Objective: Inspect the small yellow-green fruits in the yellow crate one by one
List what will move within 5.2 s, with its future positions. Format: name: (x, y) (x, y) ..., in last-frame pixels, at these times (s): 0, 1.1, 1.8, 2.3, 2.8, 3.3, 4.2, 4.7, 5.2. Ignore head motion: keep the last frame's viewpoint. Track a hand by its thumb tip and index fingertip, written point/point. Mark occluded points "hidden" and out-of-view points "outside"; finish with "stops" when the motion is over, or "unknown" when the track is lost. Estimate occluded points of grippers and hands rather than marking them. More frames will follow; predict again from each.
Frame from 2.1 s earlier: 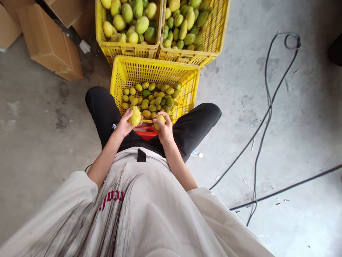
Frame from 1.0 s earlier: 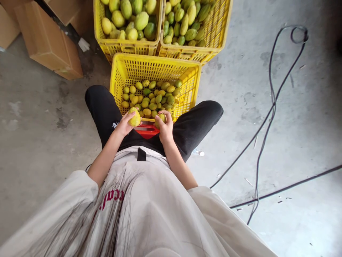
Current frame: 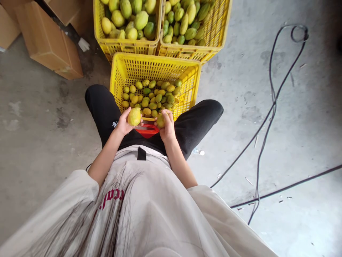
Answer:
small yellow-green fruit: (161, 121) (161, 118) (162, 120) (166, 117) (154, 118) (157, 119) (157, 119) (156, 117) (161, 121)
left hand: (131, 105)/(140, 108) (136, 108)/(138, 106) (132, 105)/(136, 105) (130, 105)/(133, 105) (127, 108)/(135, 105) (132, 108)/(138, 106) (137, 110)/(138, 105) (130, 109)/(136, 106) (134, 106)/(136, 107)
right hand: (161, 110)/(164, 112) (163, 111)/(161, 110) (163, 109)/(162, 111) (166, 110)/(166, 109) (158, 109)/(154, 109) (155, 110)/(156, 111) (153, 116)/(156, 112) (161, 110)/(158, 108) (158, 114)/(160, 112)

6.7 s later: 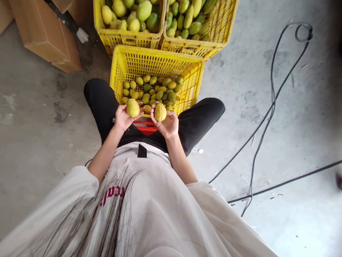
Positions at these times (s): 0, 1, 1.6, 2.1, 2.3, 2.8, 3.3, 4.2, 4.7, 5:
small yellow-green fruit: (160, 112) (161, 111) (164, 114) (165, 113) (163, 113) (161, 111) (162, 114) (156, 118) (173, 77) hidden
left hand: (127, 102)/(135, 99) (129, 100)/(137, 99) (129, 100)/(138, 98) (130, 99)/(139, 99) (132, 99)/(140, 100) (129, 102)/(142, 102) (134, 104)/(142, 102) (129, 102)/(137, 101) (133, 106)/(138, 103) (133, 106)/(136, 104)
right hand: (164, 108)/(160, 101) (166, 108)/(164, 104) (164, 105)/(163, 104) (168, 104)/(165, 103) (163, 106)/(160, 105) (165, 105)/(162, 104) (162, 105)/(160, 108) (153, 114)/(155, 107) (173, 72)/(174, 70) (163, 82)/(160, 81)

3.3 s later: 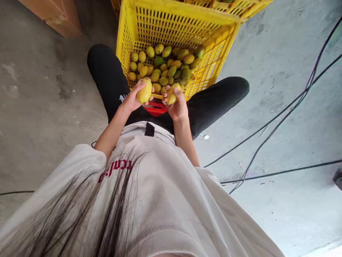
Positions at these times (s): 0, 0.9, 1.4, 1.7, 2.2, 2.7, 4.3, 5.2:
yellow oval fruit: (144, 91) (141, 89) (143, 89) (142, 88) (142, 57) hidden hidden hidden
small yellow-green fruit: (173, 94) (165, 98) (193, 44) hidden hidden hidden hidden hidden
left hand: (143, 81)/(151, 78) (137, 77)/(146, 76) (141, 83)/(146, 80) (140, 82)/(144, 81) (138, 47)/(142, 44) (141, 49)/(140, 38) (127, 47)/(125, 49) (128, 47)/(126, 49)
right hand: (175, 82)/(172, 86) (163, 93)/(165, 85) (195, 37)/(197, 33) (180, 51)/(175, 51) (155, 93)/(157, 90) (155, 90)/(157, 87) (172, 79)/(175, 77) (152, 83)/(151, 76)

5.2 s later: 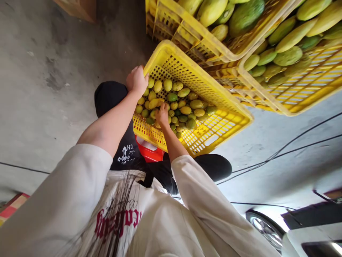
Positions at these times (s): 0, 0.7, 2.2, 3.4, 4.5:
left hand: (146, 74)/(143, 73) (145, 74)/(144, 73) (151, 75)/(150, 72) (146, 75)/(144, 75) (166, 144)/(165, 132)
right hand: (157, 111)/(160, 102) (162, 108)/(159, 100) (178, 109)/(185, 106) (179, 112)/(177, 104) (166, 145)/(174, 132)

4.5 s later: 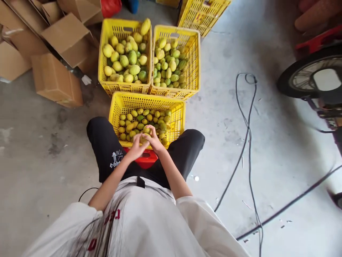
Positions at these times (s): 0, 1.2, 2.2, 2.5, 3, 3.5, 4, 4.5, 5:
plump ridged yellow fruit: (143, 139) (135, 144) (130, 151) (137, 148) (137, 149) (139, 145) (139, 145) (139, 150) (139, 147)
small greenish oval fruit: hidden (154, 138) (157, 150) (156, 147) (159, 144) (157, 145) (158, 139) (160, 145) (161, 142)
left hand: (147, 139)/(142, 132) (133, 131)/(138, 137) (124, 139)/(134, 145) (136, 145)/(135, 142) (138, 144)/(135, 141) (137, 140)/(136, 137) (134, 141)/(137, 136) (138, 140)/(139, 141) (135, 138)/(139, 138)
right hand: (143, 134)/(147, 128) (155, 143)/(149, 130) (156, 147)/(157, 143) (157, 143)/(155, 139) (157, 138)/(157, 136) (153, 140)/(156, 138) (163, 138)/(160, 133) (159, 135)/(158, 138) (160, 136)/(160, 135)

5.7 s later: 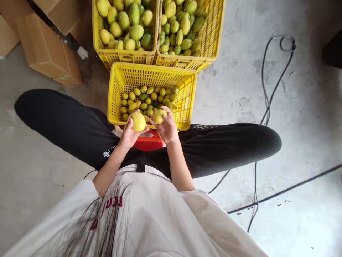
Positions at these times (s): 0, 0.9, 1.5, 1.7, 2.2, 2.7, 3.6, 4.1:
small greenish oval fruit: (159, 116) (164, 116) (162, 116) (161, 116) (161, 124) (160, 117) (158, 121) (161, 120)
left hand: (134, 113)/(138, 113) (132, 115)/(133, 113) (133, 114)/(137, 112) (137, 116)/(137, 113) (141, 116)/(138, 117) (134, 114)/(137, 113) stops
right hand: (162, 113)/(163, 109) (162, 113)/(165, 109) (163, 110)/(163, 108) (164, 110)/(163, 110) (157, 116)/(163, 118) (162, 110)/(163, 110) (155, 115)/(157, 113) (155, 115)/(160, 114)

